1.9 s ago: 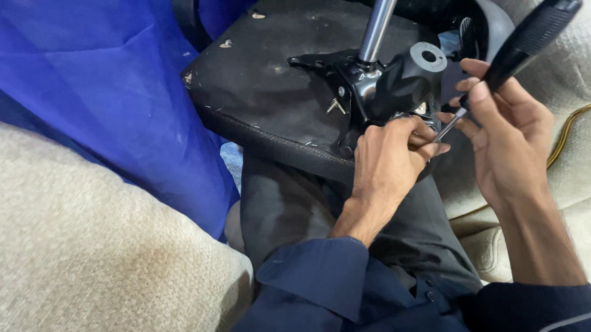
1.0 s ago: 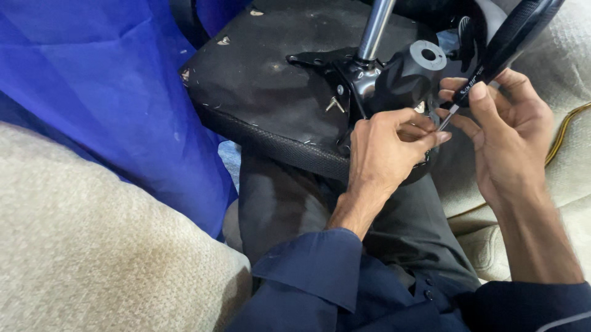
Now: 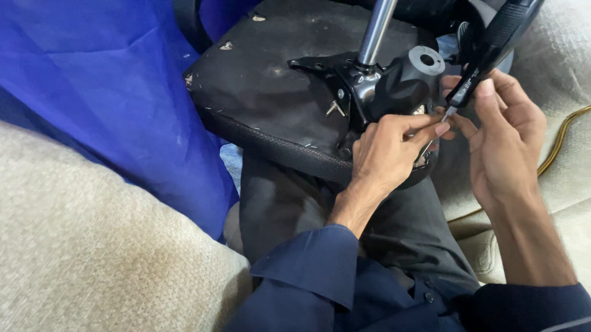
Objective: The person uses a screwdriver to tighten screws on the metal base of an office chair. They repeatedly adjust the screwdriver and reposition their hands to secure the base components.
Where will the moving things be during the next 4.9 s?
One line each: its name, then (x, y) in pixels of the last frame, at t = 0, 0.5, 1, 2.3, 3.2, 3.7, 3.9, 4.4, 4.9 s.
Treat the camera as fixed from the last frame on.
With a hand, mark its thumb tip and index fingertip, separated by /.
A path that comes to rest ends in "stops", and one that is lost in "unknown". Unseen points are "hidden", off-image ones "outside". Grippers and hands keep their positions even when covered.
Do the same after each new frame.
black-handled screwdriver: (475, 74) (488, 76) (470, 81) (476, 75) (484, 74) (472, 81) (480, 78) (481, 76) (474, 77)
left hand: (444, 131)/(442, 137) (471, 161)/(458, 158) (470, 174)/(457, 195) (462, 184)/(466, 182) (438, 131)/(426, 104) (445, 133)/(440, 123) (450, 136)/(440, 124) (447, 134)/(447, 126) (456, 137)/(437, 129)
right hand: (488, 87)/(470, 78) (490, 78)/(489, 60) (483, 70)/(472, 54) (480, 73)/(476, 59) (488, 81)/(478, 70) (496, 81)/(465, 77) (467, 91)/(468, 74) (492, 83)/(470, 71) (470, 92)/(470, 82)

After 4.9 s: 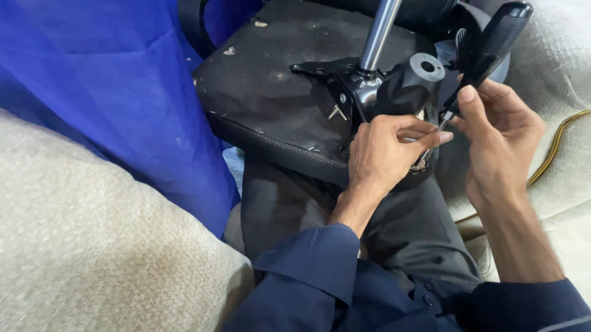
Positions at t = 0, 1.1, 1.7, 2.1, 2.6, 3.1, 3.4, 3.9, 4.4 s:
black-handled screwdriver: (471, 79) (477, 79) (475, 78) (475, 76) (467, 77) (472, 78) (464, 78) (460, 76) (458, 81)
left hand: (454, 138)/(436, 130) (448, 136)/(438, 131) (443, 139)/(433, 132) (449, 138)/(437, 130) (440, 135)/(438, 137) (447, 136)/(433, 134) (439, 131)/(438, 127) (434, 133)/(431, 129) (442, 134)/(431, 130)
right hand: (467, 94)/(467, 84) (473, 95)/(467, 85) (480, 89)/(465, 78) (473, 90)/(469, 81) (473, 86)/(454, 75) (468, 89)/(465, 88) (474, 88)/(459, 82) (469, 84)/(455, 81) (450, 90)/(459, 83)

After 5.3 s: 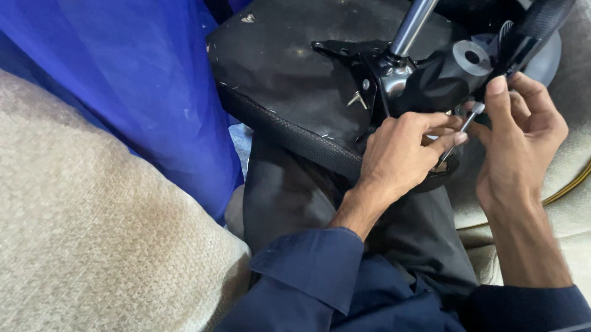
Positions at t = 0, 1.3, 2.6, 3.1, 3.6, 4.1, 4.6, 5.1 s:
black-handled screwdriver: (501, 76) (506, 73) (520, 84) (517, 85) (515, 78) (473, 74) (469, 84) (468, 84)
left hand: (465, 139)/(456, 127) (466, 138)/(459, 133) (482, 146)/(455, 136) (465, 141)/(465, 134) (474, 145)/(459, 127) (361, 67)/(349, 63) (335, 80)/(320, 57) (334, 80)/(319, 56)
right hand: (497, 77)/(496, 75) (502, 78)/(494, 66) (495, 92)/(497, 77) (522, 91)/(510, 71) (505, 81)/(498, 65) (476, 63)/(449, 74) (455, 93)/(445, 95) (458, 92)/(447, 89)

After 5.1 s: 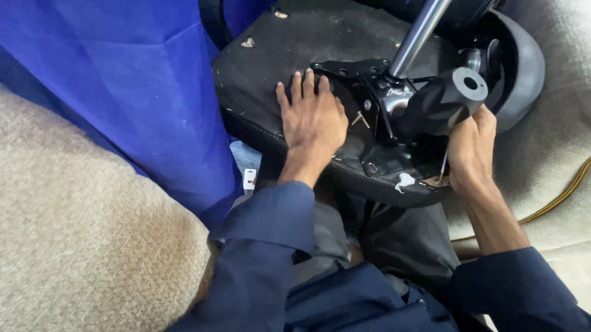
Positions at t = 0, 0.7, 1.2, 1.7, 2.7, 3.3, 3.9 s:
black-handled screwdriver: (466, 105) (459, 104) (464, 73) (471, 70) (463, 71) (469, 71) (529, 85)
left hand: (336, 98)/(321, 74) (279, 44)/(227, 37) (266, 51)/(212, 43) (276, 47)/(220, 37) (404, 95)/(354, 66) (404, 93)/(355, 64) (463, 154)/(464, 141)
right hand: (456, 113)/(446, 109) (455, 105)/(445, 111) (471, 94)/(463, 94) (474, 90)/(462, 94) (465, 92)/(452, 106) (470, 93)/(457, 101) (547, 73)/(516, 69)

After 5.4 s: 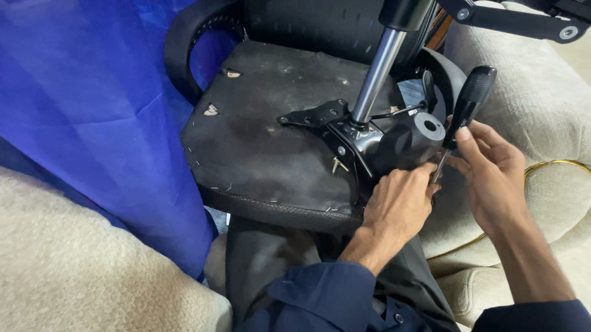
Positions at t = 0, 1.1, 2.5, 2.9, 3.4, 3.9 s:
left hand: (434, 187)/(430, 175) (438, 186)/(434, 180) (442, 172)/(442, 177) (447, 181)/(439, 176) (443, 173)/(448, 166) (454, 180)/(445, 176)

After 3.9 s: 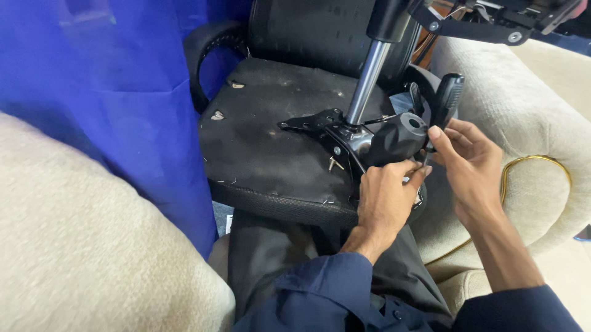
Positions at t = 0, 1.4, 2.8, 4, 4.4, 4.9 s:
left hand: (431, 167)/(424, 165) (433, 174)/(426, 172) (427, 167)/(425, 164) (429, 166)/(409, 178) (424, 162)/(422, 160) (428, 173)/(419, 173)
right hand: (434, 133)/(435, 123) (439, 125)/(422, 120) (450, 127)/(436, 123) (446, 121)/(426, 116) (441, 124)/(420, 127) (432, 128)/(426, 119)

